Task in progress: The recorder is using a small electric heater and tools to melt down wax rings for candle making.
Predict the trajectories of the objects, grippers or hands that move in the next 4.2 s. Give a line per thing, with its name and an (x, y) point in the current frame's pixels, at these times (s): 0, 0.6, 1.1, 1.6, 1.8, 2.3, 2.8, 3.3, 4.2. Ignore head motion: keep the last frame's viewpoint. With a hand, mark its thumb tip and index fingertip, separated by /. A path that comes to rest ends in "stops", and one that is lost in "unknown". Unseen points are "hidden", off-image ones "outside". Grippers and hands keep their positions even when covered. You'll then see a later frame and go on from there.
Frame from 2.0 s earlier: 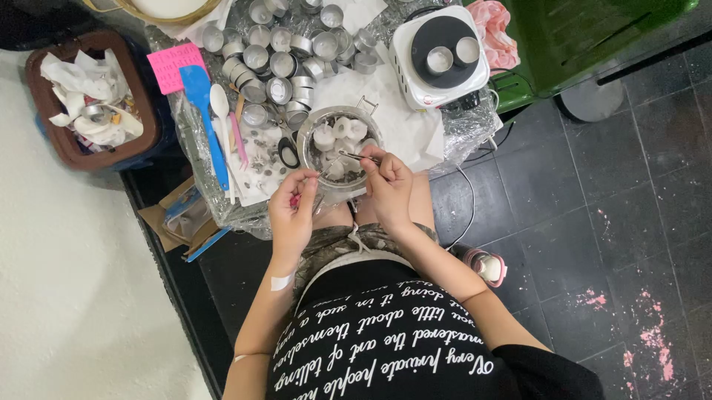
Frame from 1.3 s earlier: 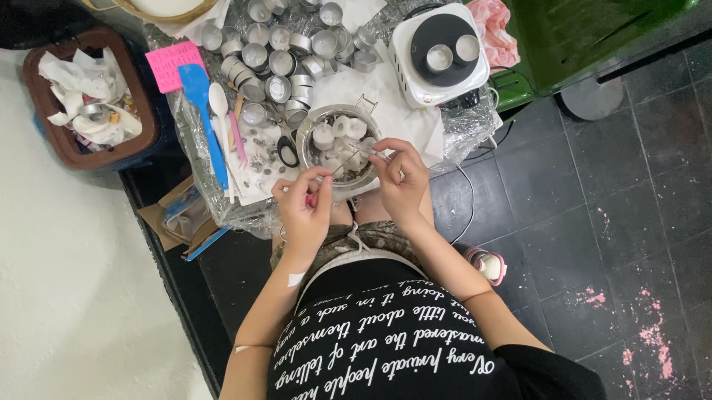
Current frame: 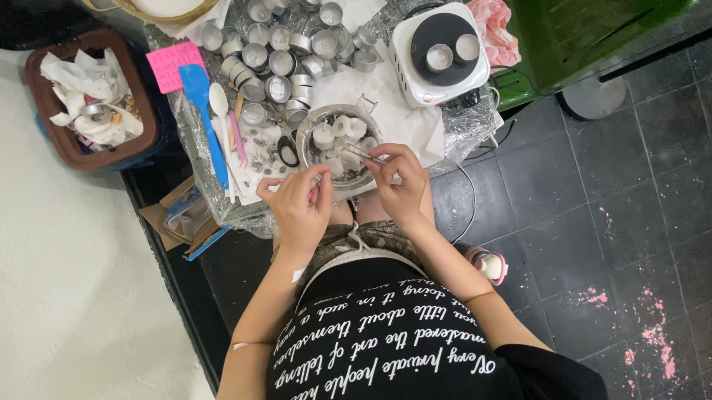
metal tweezers: (364, 154) (364, 157) (370, 153) (375, 150) (376, 149) (397, 137) (486, 72) (483, 41) (492, 45)
pink-handled needle tool: (322, 183) (327, 176) (320, 177) (328, 196) (323, 189) (307, 195) (292, 188) (286, 183) (305, 143)
left hand: (328, 175)/(328, 172) (330, 178)/(328, 174) (322, 179)/(318, 176) (341, 186)/(339, 183) (333, 178)/(332, 174) (320, 181)/(316, 176) (304, 181)/(301, 176) (298, 177)/(295, 174) (323, 137)/(323, 131)
right hand: (369, 161)/(391, 177) (374, 161)/(395, 180) (377, 155)/(399, 174) (385, 152)/(401, 163) (384, 151)/(400, 164) (403, 144)/(422, 147) (491, 81)/(504, 70) (487, 43)/(483, 36) (492, 49)/(495, 40)

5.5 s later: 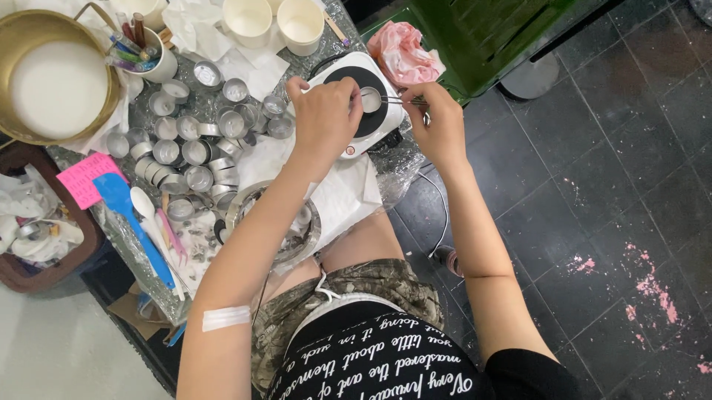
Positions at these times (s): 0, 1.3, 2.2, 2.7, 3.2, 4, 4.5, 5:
right hand: (406, 105)/(409, 96) (403, 108)/(408, 99) (405, 106)/(406, 98) (408, 104)/(407, 98) (403, 111)/(403, 111) stops

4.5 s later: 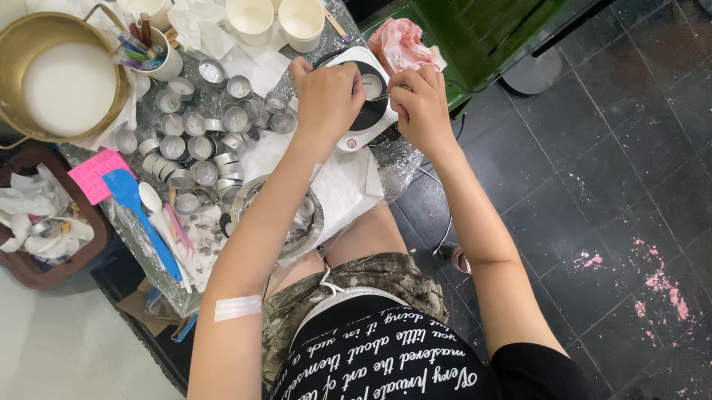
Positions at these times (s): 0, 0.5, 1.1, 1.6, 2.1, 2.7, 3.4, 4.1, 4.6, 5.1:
metal tweezers: (385, 98) (385, 97) (385, 95) (385, 95) (361, 137) (297, 204) (297, 204) (243, 162) (195, 119) (266, 144)
pink-handled needle tool: (362, 84) (357, 92) (351, 93) (236, 187) (211, 307) (214, 312) (219, 311) (217, 312) (213, 310) (203, 305)
aluminum tealight cup: (370, 87) (369, 87) (369, 85) (371, 84) (331, 129) (275, 195) (277, 198) (222, 153) (193, 112) hidden
left hand: (358, 83)/(354, 89) (353, 90)/(347, 95) (352, 93)/(347, 97) (256, 180)/(251, 174) (223, 279)/(219, 277) (236, 281)/(230, 281) (244, 278)/(239, 278) (243, 278)/(238, 279) (240, 277)/(234, 277) (227, 276)/(222, 272)
right hand: (402, 106)/(404, 108) (402, 106)/(402, 107) (404, 107)/(405, 108) (403, 105)/(403, 105) (382, 146)/(374, 147) (308, 201)/(331, 200) (312, 199)/(346, 199) (262, 153)/(295, 161) (218, 111)/(214, 111) (288, 145)/(287, 148)

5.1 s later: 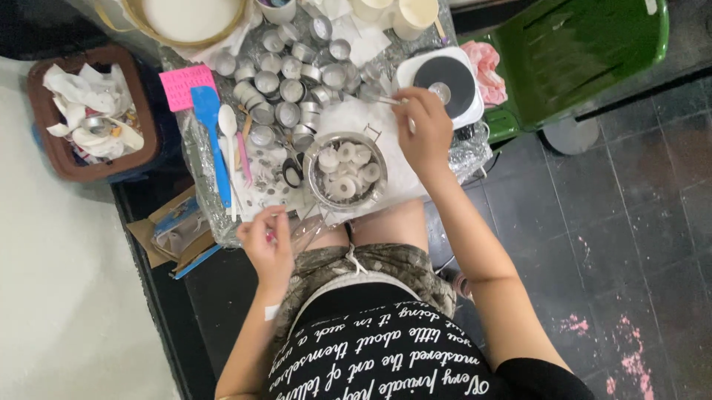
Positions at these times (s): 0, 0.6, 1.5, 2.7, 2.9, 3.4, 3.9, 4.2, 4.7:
metal tweezers: (389, 100) (401, 170) stops
pink-handled needle tool: (274, 230) (255, 211) (273, 167) (289, 177) stops
left hand: (286, 218)/(284, 212) (270, 198)/(266, 201) (287, 158)/(276, 151) (378, 211)/(373, 192) (391, 213)/(392, 187) (385, 207)/(384, 195) (377, 210)/(379, 203) (378, 205)/(377, 198) (370, 194)/(373, 187)
right hand: (395, 112)/(397, 112) (393, 173)/(406, 176) (428, 170)/(419, 180) (397, 227)/(414, 215) (384, 234)/(402, 216) (375, 236)/(384, 214) (371, 238)/(385, 219) (369, 241)/(375, 216) (370, 245)/(368, 220)

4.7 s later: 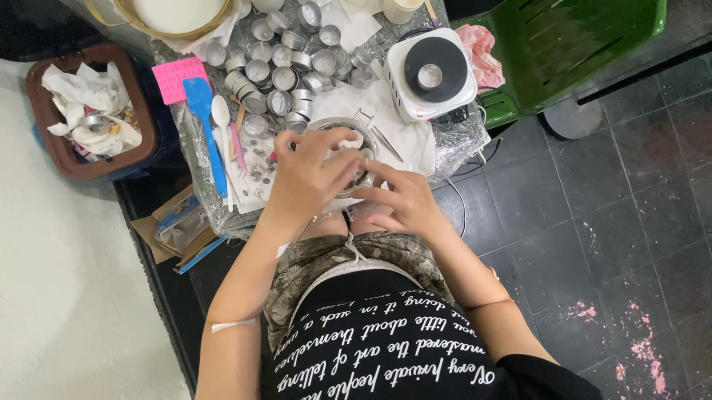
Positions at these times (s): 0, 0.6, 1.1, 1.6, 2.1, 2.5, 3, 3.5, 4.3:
left hand: (356, 167)/(358, 159) (359, 177)/(364, 167) (358, 165)/(362, 158) (347, 154)/(339, 154) (358, 166)/(360, 143) (355, 170)/(356, 158) (350, 168)/(353, 155) (361, 171)/(358, 162) (329, 161)/(329, 157)
right hand: (359, 219)/(356, 195) (358, 221)/(358, 195) (357, 217)/(361, 194) (364, 216)/(366, 195) (358, 214)/(366, 187) (343, 210)/(353, 191) (345, 209)/(352, 193) (356, 205)/(358, 193) (404, 154)/(404, 142)

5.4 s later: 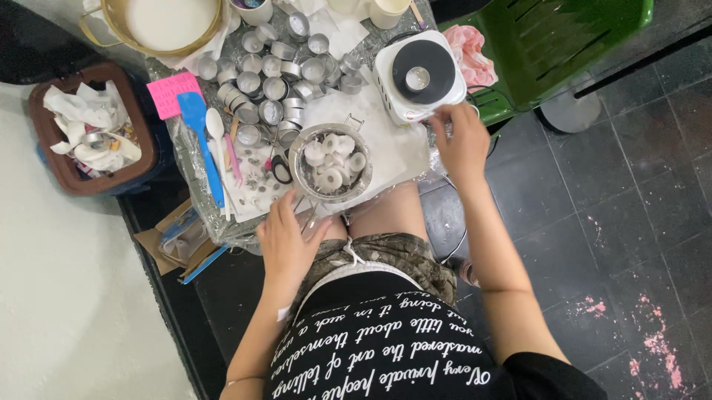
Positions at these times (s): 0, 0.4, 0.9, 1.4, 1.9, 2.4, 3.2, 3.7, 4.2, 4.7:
metal tweezers: (428, 120) (438, 90) (440, 86) (433, 88) (435, 89) (362, 143) (352, 147) (356, 139) (357, 137) (357, 144)
aluminum tealight cup: (417, 78) (417, 78) (418, 78) (416, 78) (420, 80) (341, 142) (336, 145) (337, 139) (341, 133) (341, 141)
left hand: (329, 223)/(292, 190) (318, 208)/(290, 186) (320, 209)/(291, 201) (312, 217)/(295, 212) stops
right hand: (433, 120)/(441, 115) (444, 101)/(450, 91) (447, 91)/(451, 84) (440, 89)/(443, 83) (442, 87)/(442, 84) (369, 142)/(368, 136) (364, 147)/(358, 149) (370, 140)/(364, 141) (374, 137)/(367, 137) (372, 143)/(371, 138)

